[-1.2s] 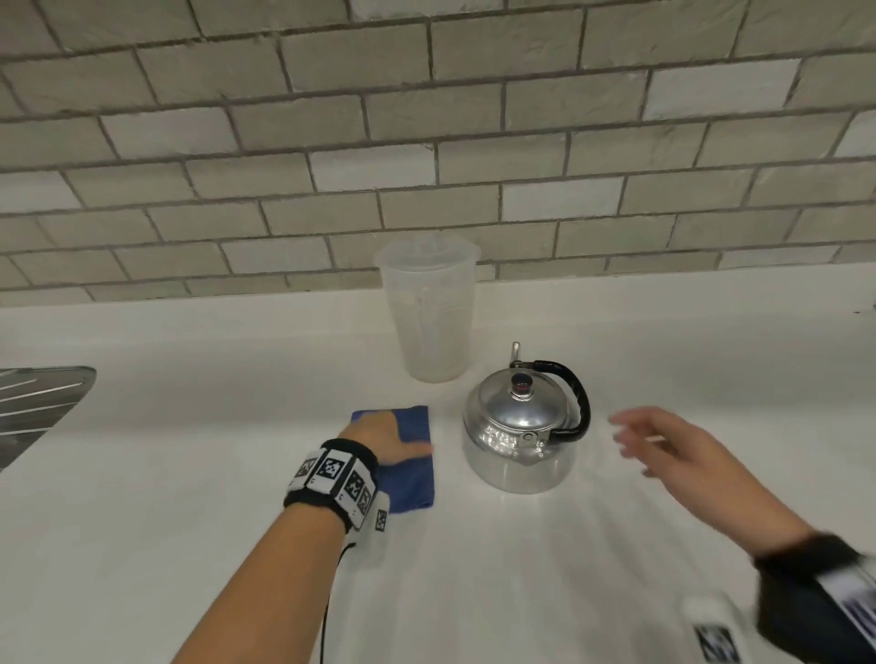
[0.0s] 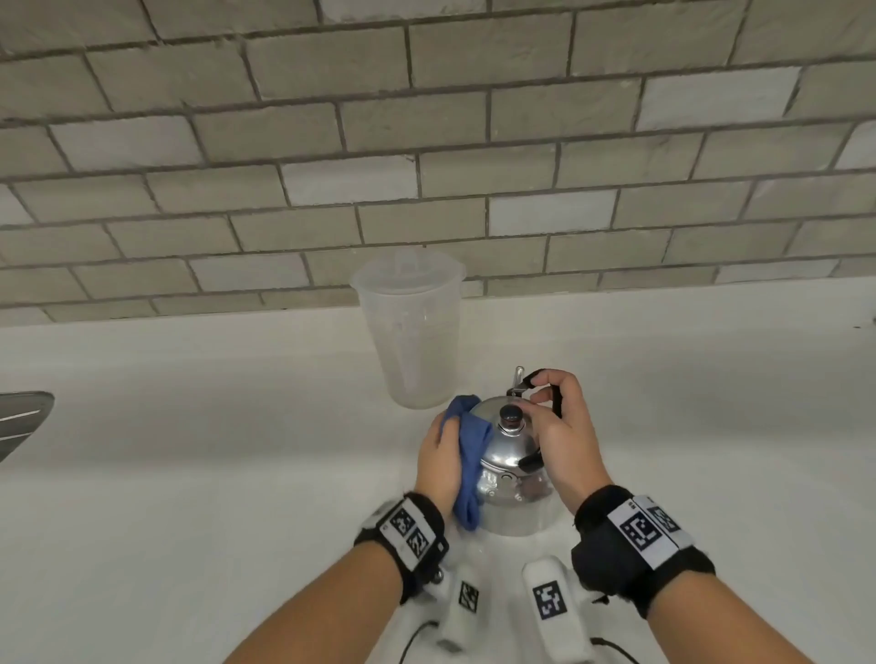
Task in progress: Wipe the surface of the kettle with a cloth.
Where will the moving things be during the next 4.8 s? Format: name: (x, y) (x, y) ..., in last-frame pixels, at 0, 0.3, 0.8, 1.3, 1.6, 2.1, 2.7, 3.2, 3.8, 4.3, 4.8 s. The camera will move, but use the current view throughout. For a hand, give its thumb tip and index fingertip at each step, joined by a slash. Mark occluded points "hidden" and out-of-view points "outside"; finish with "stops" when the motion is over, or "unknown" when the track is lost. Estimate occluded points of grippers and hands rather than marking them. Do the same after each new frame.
blue cloth: (469, 452) (458, 441) (443, 470) (463, 466) (470, 458) (465, 461) (455, 463) (434, 469) (473, 498) (401, 518) (378, 497)
steel kettle with black handle: (513, 470) (511, 473) (502, 489) (512, 486) (521, 489) (518, 483) (515, 496) (507, 490) (524, 495) (523, 493) (532, 493)
left hand: (455, 415)/(470, 413) (468, 404)/(483, 421) (446, 425)/(461, 437) (451, 431)/(468, 441) (467, 421)/(485, 431) (463, 422)/(478, 426) (450, 436)/(470, 447) (383, 436)/(433, 399) (450, 466)/(473, 469) (423, 508)/(409, 462) (411, 531)/(409, 463)
right hand: (523, 404)/(528, 381) (528, 477)/(530, 414) (438, 437)/(473, 409) (493, 366)/(512, 380) (517, 373)/(509, 371) (526, 392)/(527, 364) (475, 472)/(502, 415) (457, 408)/(498, 390) (495, 383)/(525, 378) (497, 382)/(524, 377) (503, 385)/(521, 382)

